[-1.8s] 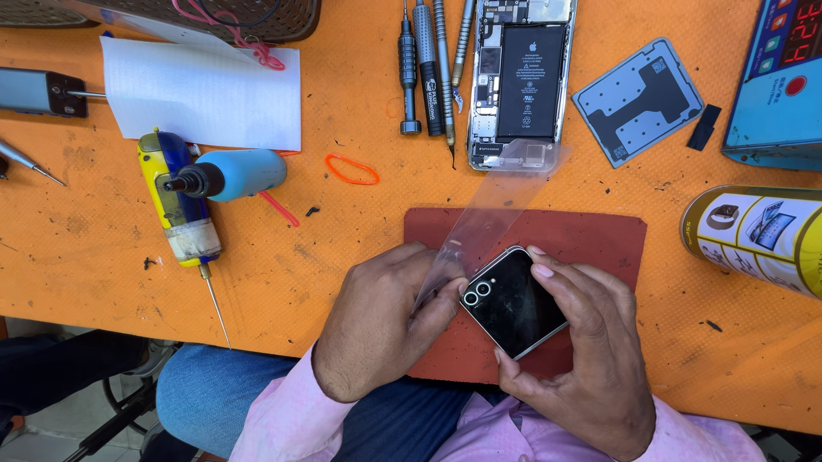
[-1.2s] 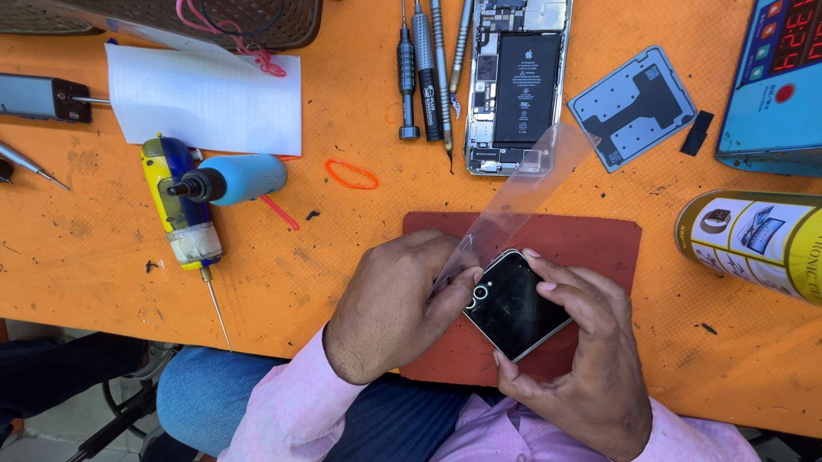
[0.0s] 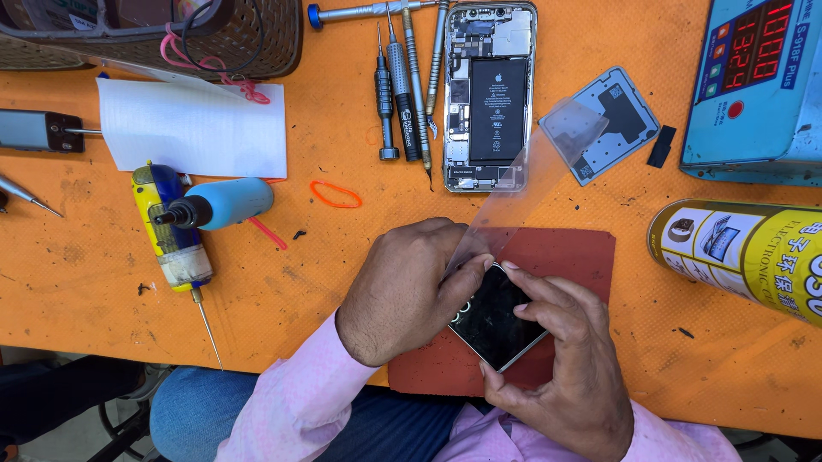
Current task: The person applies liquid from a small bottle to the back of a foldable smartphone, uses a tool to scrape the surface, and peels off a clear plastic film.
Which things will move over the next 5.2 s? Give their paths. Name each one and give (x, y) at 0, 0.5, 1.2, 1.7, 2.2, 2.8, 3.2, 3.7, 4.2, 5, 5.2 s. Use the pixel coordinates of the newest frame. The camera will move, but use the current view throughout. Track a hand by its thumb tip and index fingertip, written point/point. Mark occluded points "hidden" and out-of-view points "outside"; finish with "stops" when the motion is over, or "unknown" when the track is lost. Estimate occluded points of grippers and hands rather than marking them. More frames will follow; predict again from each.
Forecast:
black foldable smartphone: (498, 317) (501, 314) (491, 298) (482, 277) (475, 268) (473, 263) (469, 255) (469, 255) (484, 299) (487, 311) (488, 313)
clear plastic film: (524, 189) (496, 194) (448, 220) (456, 228) (426, 212) (362, 179) (364, 165) (365, 205) (391, 281) (412, 281) (429, 285)
left hand: (484, 267)/(474, 259) (475, 271)/(470, 268) (442, 294)/(439, 285) (437, 261)/(437, 261) (431, 230)/(431, 228) (422, 223)/(416, 222) (421, 215)/(416, 211) (412, 241)/(411, 228) (409, 334)/(404, 312) (421, 347)/(406, 334) (425, 347)/(407, 334)
right hand: (482, 367)/(525, 307) (483, 360)/(527, 296) (482, 355)/(522, 285) (556, 356)/(513, 265) (515, 347)/(545, 241) (587, 338)/(605, 279) outside outside (458, 384)/(493, 289) (463, 375)/(502, 285) (462, 375)/(503, 286)

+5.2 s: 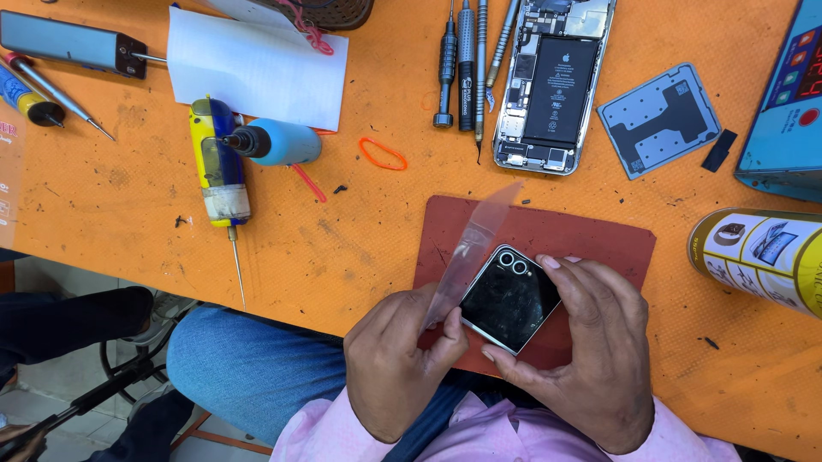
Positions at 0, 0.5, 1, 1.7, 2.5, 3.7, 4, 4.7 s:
clear plastic film: (470, 253) (451, 247) (461, 244) (492, 212) (500, 199) (472, 208) (502, 196) (485, 202)
left hand: (457, 314)/(442, 297) (459, 315)/(445, 291) (461, 307)/(447, 271) (483, 283)/(466, 251) (491, 270)/(479, 243) (478, 272)/(467, 251) (480, 276)/(470, 262) (488, 263)/(482, 254)

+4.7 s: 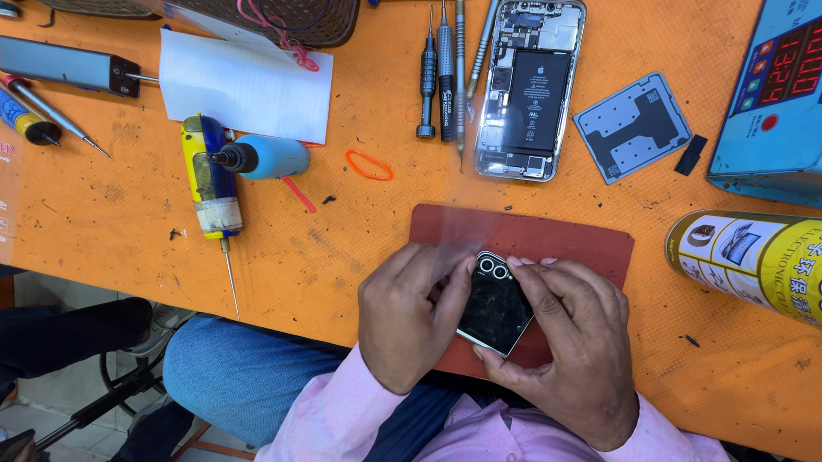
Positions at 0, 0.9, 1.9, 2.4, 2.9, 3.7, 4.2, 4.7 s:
black foldable smartphone: (496, 304) (496, 299) (518, 285) stops
clear plastic film: (470, 205) (423, 258) (407, 195) stops
left hand: (469, 265)/(463, 256) (408, 292)/(405, 288) (388, 254)/(362, 215) (396, 254)/(369, 223) (430, 273)/(401, 239) (430, 313)/(400, 289) (468, 443)/(484, 423) (441, 325)/(436, 313)
right hand: (486, 351)/(515, 265) (482, 345)/(532, 261) outside outside outside outside/(726, 435) (521, 426)/(527, 408) (530, 351)/(567, 300)

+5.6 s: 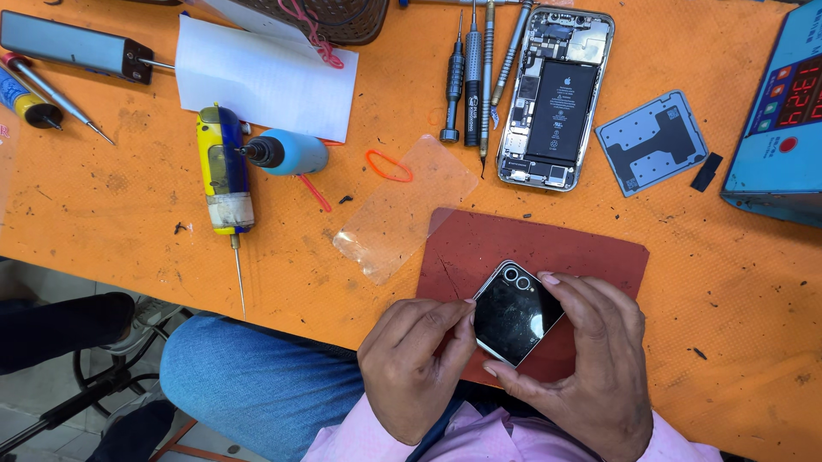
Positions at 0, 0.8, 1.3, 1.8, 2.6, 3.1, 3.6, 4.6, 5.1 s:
small blue bottle with black nozzle: (289, 153) (289, 153) (289, 153) (289, 153) (289, 153) (289, 153) (289, 153) (289, 153) (344, 291)
left hand: (466, 319)/(464, 302) (473, 316)/(468, 308) (470, 310)/(465, 297) (470, 311)/(465, 300) (482, 309)/(477, 300) (486, 299)/(478, 290) (482, 294)/(478, 291) (324, 189)/(224, 146) (361, 300)/(316, 279)
right hand: (488, 367)/(552, 281) (490, 365)/(551, 281) (490, 363)/(552, 281) (489, 365)/(552, 283) (493, 364)/(540, 277) (493, 362)/(540, 277) (493, 362)/(538, 278) (483, 367)/(539, 279) (493, 358)/(579, 299)

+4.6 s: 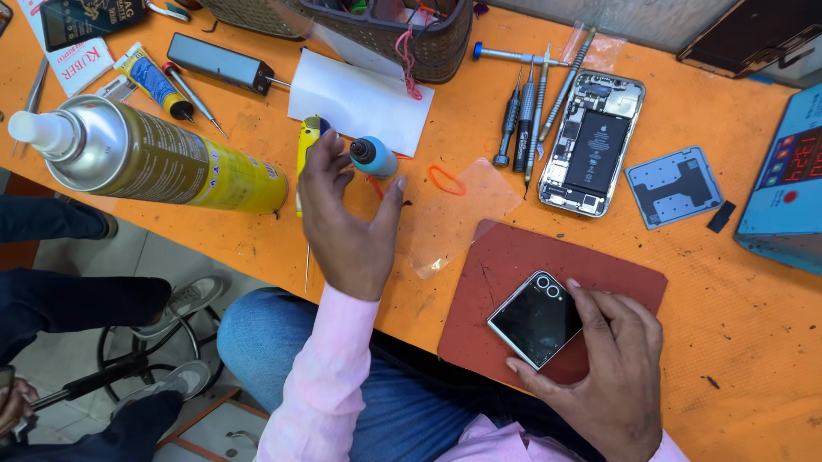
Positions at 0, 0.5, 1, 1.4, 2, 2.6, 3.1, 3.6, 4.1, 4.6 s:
black foldable smartphone: (537, 320) (549, 320) (550, 323) (551, 322) (551, 325) (551, 325) (546, 324) (548, 325) stops
small blue bottle with black nozzle: (374, 157) (407, 264) (464, 330) (472, 325) (477, 327) (472, 333) (367, 254) (353, 216) stops
left hand: (396, 184)/(330, 139) (415, 280)/(387, 250) (460, 336)/(467, 322) (462, 339)/(479, 322) (472, 346)/(488, 329) (463, 351)/(484, 336) (387, 272)/(344, 242) (372, 231)/(332, 198) (512, 326)/(503, 301) (519, 324)/(519, 304)
right hand: (514, 363)/(574, 284) (524, 353)/(611, 298) (516, 354)/(623, 293) (515, 355)/(623, 292) (514, 357)/(618, 293) (515, 356)/(619, 294) (522, 360)/(616, 291) (525, 361)/(606, 289) (525, 360)/(599, 292) (526, 359)/(599, 293)

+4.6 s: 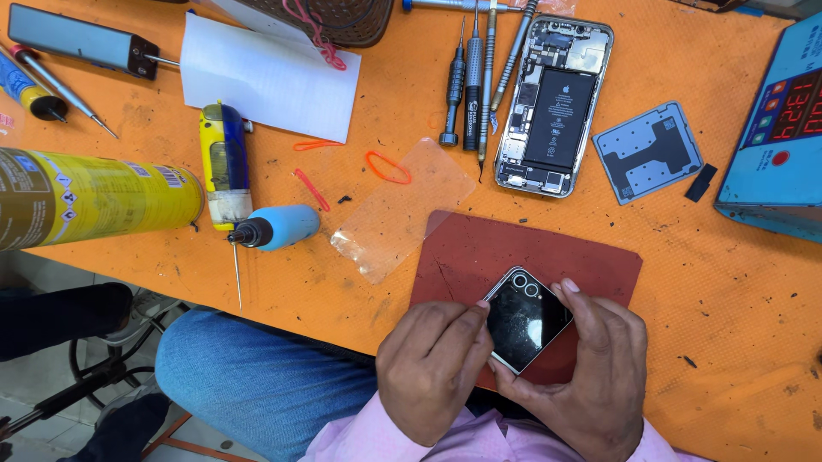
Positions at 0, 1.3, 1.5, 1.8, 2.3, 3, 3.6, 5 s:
left hand: (484, 324)/(482, 304) (477, 321)/(471, 309) (476, 324)/(470, 313) (481, 319)/(479, 304) (486, 305)/(487, 288) (485, 305)/(485, 290) (487, 319)/(490, 293) (470, 318)/(471, 302)
right hand: (496, 355)/(570, 284) (497, 357)/(563, 287) (498, 354)/(562, 287) (497, 358)/(562, 288) (500, 355)/(562, 287) (497, 357)/(562, 290) (496, 356)/(562, 285) (497, 357)/(553, 281)

